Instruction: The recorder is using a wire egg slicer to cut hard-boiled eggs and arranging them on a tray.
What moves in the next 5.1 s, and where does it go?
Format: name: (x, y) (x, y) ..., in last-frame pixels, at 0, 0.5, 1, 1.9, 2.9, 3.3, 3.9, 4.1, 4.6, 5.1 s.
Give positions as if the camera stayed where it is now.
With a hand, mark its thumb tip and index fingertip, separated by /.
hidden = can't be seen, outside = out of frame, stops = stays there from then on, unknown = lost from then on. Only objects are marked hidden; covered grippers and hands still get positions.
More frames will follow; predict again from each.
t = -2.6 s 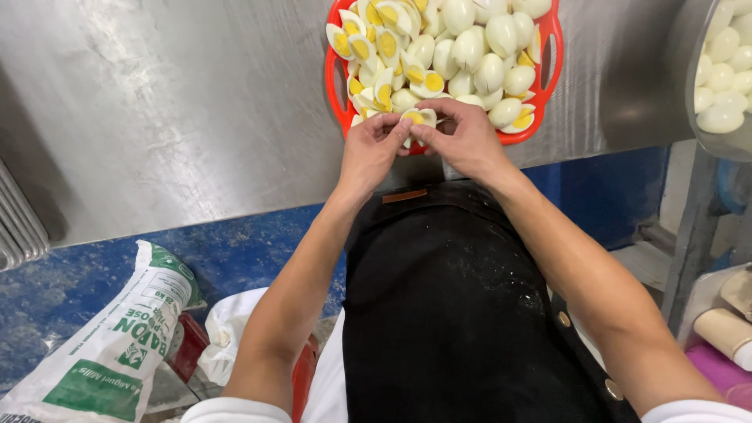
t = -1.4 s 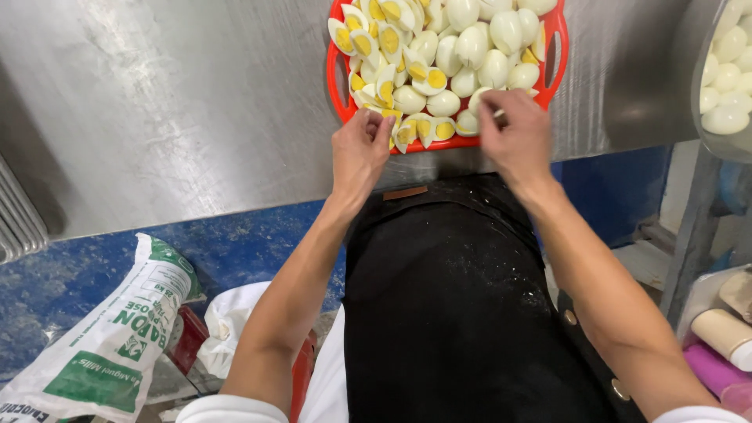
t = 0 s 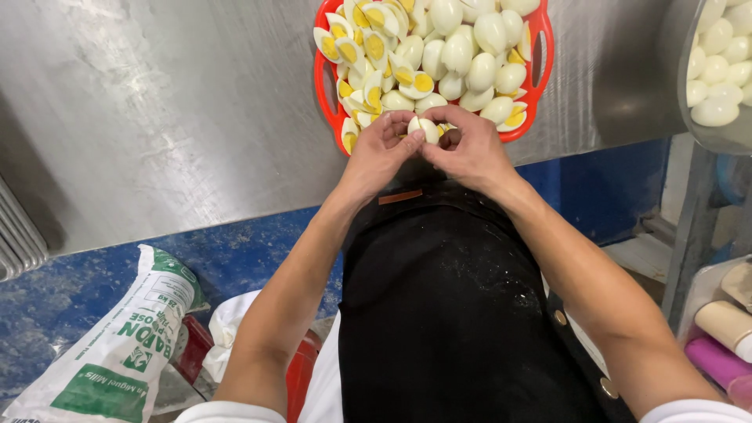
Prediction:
sliced hard-boiled egg: (423, 130) (416, 121) (412, 121) (374, 121) (406, 105) (409, 106) hidden hidden hidden hidden
sliced hard-boiled egg: (458, 52) (458, 52) (458, 52) (458, 52) (458, 52) (458, 52) (447, 67) (436, 75) (411, 94) (404, 101)
left hand: (419, 132)/(419, 120) (425, 124)/(420, 115) (415, 119)/(412, 119) (372, 115)/(374, 95) (405, 110)/(393, 95) (397, 100)/(383, 104) (384, 92)/(379, 94) (402, 93)/(403, 88) (400, 89)/(407, 78) (420, 100)/(405, 83)
right hand: (423, 146)/(425, 120) (433, 125)/(425, 108) (442, 127)/(440, 107) (405, 130)/(416, 117) (415, 110)/(429, 104) (432, 99)/(437, 96) (436, 83)/(457, 46) (434, 87)/(454, 54) (432, 93)/(428, 66) (432, 93)/(426, 82)

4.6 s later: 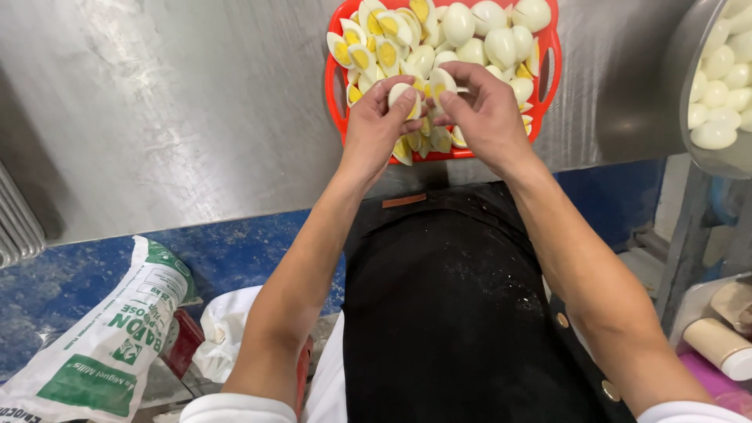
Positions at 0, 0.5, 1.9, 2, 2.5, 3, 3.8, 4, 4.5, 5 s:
sliced hard-boiled egg: (423, 95) (415, 102) (362, 92) (365, 93) (385, 88) (391, 77) (429, 51) (423, 41) (433, 36) (433, 36)
left hand: (409, 91)/(415, 80) (428, 102)/(413, 85) (370, 89)/(367, 74) (371, 88)/(367, 72) (386, 88)/(383, 77) (379, 84)/(372, 73) (360, 75)/(359, 80) (362, 79)/(360, 82) (334, 76)/(339, 81) (332, 74)/(338, 77)
right hand: (440, 96)/(437, 69) (440, 96)/(434, 85) (401, 63)/(413, 45) (409, 64)/(415, 49) (396, 98)/(398, 81) (418, 72)/(416, 62) (434, 56)/(433, 52) (428, 45)/(433, 35) (450, 20)/(468, 11) (442, 46)/(455, 16)

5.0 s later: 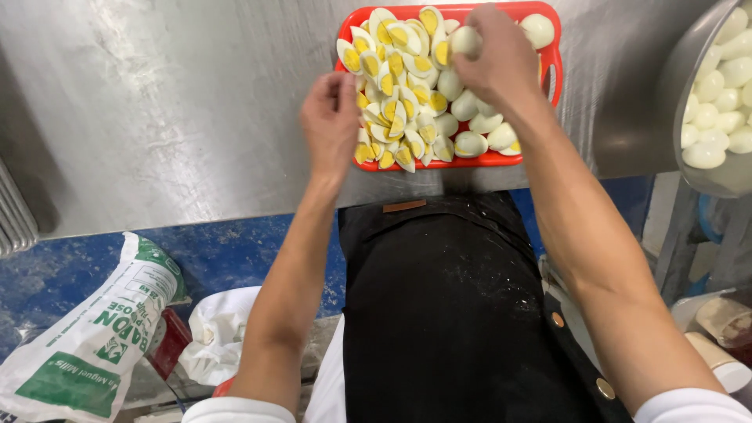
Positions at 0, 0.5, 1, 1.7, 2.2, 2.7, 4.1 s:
sliced hard-boiled egg: (465, 41) (452, 94) (452, 103) (442, 96) (429, 87) (426, 87) (439, 72)
left hand: (351, 77)/(356, 80) (438, 99)/(438, 85) (438, 97)/(437, 89) (448, 102)/(437, 83) (436, 91)/(432, 80) (433, 93)/(431, 85) (434, 69)/(430, 57)
right hand: (459, 55)/(473, 26) (446, 113)/(450, 77) (439, 122)/(446, 86) (452, 99)/(458, 67) (460, 75)/(462, 55) (450, 89)/(453, 65) (476, 50)/(485, 35)

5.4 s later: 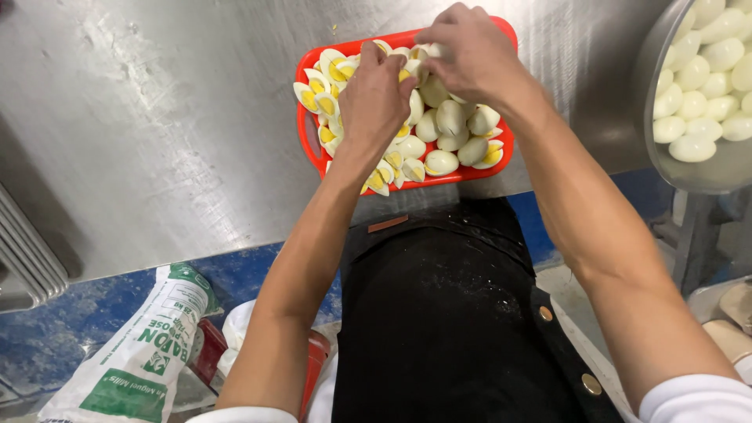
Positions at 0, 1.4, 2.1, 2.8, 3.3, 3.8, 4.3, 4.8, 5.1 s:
sliced hard-boiled egg: hidden (426, 52) (431, 81) (403, 103) (389, 99) (385, 106) (380, 111) (396, 115) (382, 102)
left hand: (413, 77)/(401, 60) (359, 99)/(354, 94) (434, 105)/(425, 54) (403, 114)/(395, 96) (387, 93)/(394, 93) (401, 100)/(401, 97) (383, 109)/(387, 90) (397, 114)/(397, 98) (382, 115)/(378, 105)
right hand: (427, 59)/(422, 39) (423, 70)/(432, 37) (431, 93)/(428, 68) (427, 94)/(433, 74) (419, 82)/(417, 66) (417, 99)/(419, 78) (422, 77)/(429, 54) (408, 110)/(407, 100) (398, 88)/(407, 74)

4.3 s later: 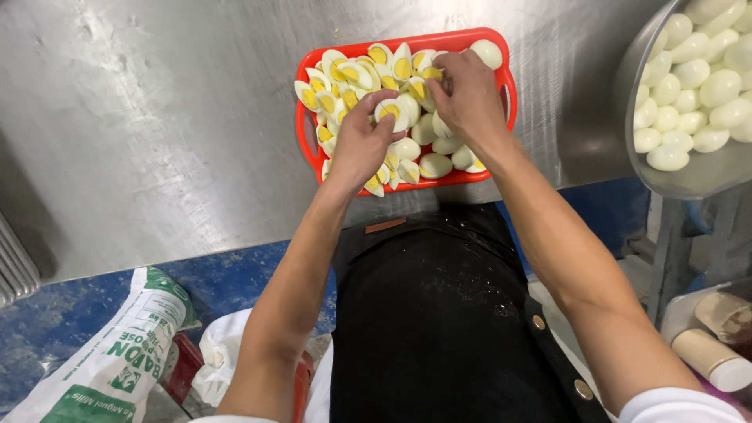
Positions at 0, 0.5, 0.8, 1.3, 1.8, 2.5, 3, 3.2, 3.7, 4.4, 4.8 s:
sliced hard-boiled egg: (391, 114) (408, 118) (394, 105) (398, 120) hidden hidden hidden hidden hidden hidden hidden
sliced hard-boiled egg: hidden hidden hidden (461, 101) (461, 101) (435, 125) (424, 134) (428, 136) (419, 127) (395, 126) (400, 127)
left hand: (391, 114)/(395, 95) (405, 119)/(405, 104) (390, 120)/(385, 110) (392, 127)/(392, 117) (378, 121)/(372, 109) (403, 128)/(403, 122) (421, 129)/(424, 116) (419, 127)/(421, 119) (421, 126)/(419, 121) (405, 122)/(403, 115) (406, 116)/(411, 115)
right hand: (429, 84)/(437, 63) (416, 116)/(415, 106) (406, 94)/(415, 81) (400, 131)/(406, 115) (474, 100)/(480, 89) (425, 142)/(438, 111) (416, 143)/(425, 119) (413, 150)/(426, 126) (433, 130)/(430, 114) (444, 116)/(448, 93) (431, 118)/(436, 102)

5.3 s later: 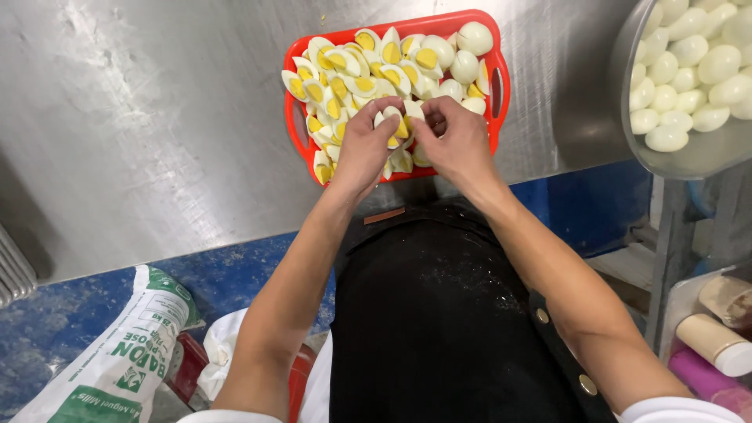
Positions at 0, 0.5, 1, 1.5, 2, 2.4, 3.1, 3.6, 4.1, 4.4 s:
sliced hard-boiled egg: (398, 119) (403, 116) (405, 114) (406, 110) (362, 123) (386, 123) (366, 127) (410, 110) (416, 104) (416, 104)
left hand: (398, 116)/(405, 104) (404, 117)/(400, 98) (421, 114)/(407, 100) (413, 110)/(405, 107) (371, 122)/(371, 105) (399, 126)/(398, 114) (364, 124)/(372, 93) (383, 108)/(384, 86) (363, 116)/(363, 105) (368, 123)/(369, 110)
right hand: (416, 120)/(425, 111) (430, 109)/(427, 107) (431, 115)/(420, 112) (433, 112)/(424, 100) (419, 109)/(431, 93) (405, 129)/(411, 109) (405, 120)/(424, 106) (411, 116)/(416, 105) (450, 109)/(457, 97) (441, 156)/(442, 137)

